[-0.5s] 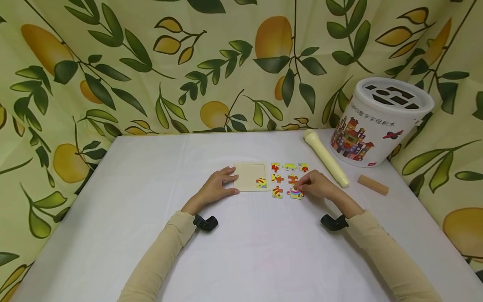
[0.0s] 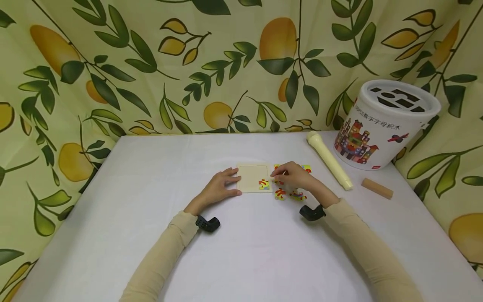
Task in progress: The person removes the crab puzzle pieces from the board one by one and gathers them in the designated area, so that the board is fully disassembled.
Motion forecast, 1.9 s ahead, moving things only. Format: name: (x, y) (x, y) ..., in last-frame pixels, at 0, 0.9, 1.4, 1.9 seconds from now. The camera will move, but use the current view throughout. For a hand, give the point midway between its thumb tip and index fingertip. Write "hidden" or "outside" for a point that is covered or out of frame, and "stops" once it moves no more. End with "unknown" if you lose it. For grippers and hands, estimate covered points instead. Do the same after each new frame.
yellow puzzle piece with red crab legs: (263, 184) (264, 183) (263, 184) (299, 184)
right hand: (278, 179) (267, 180) (269, 179) (302, 176)

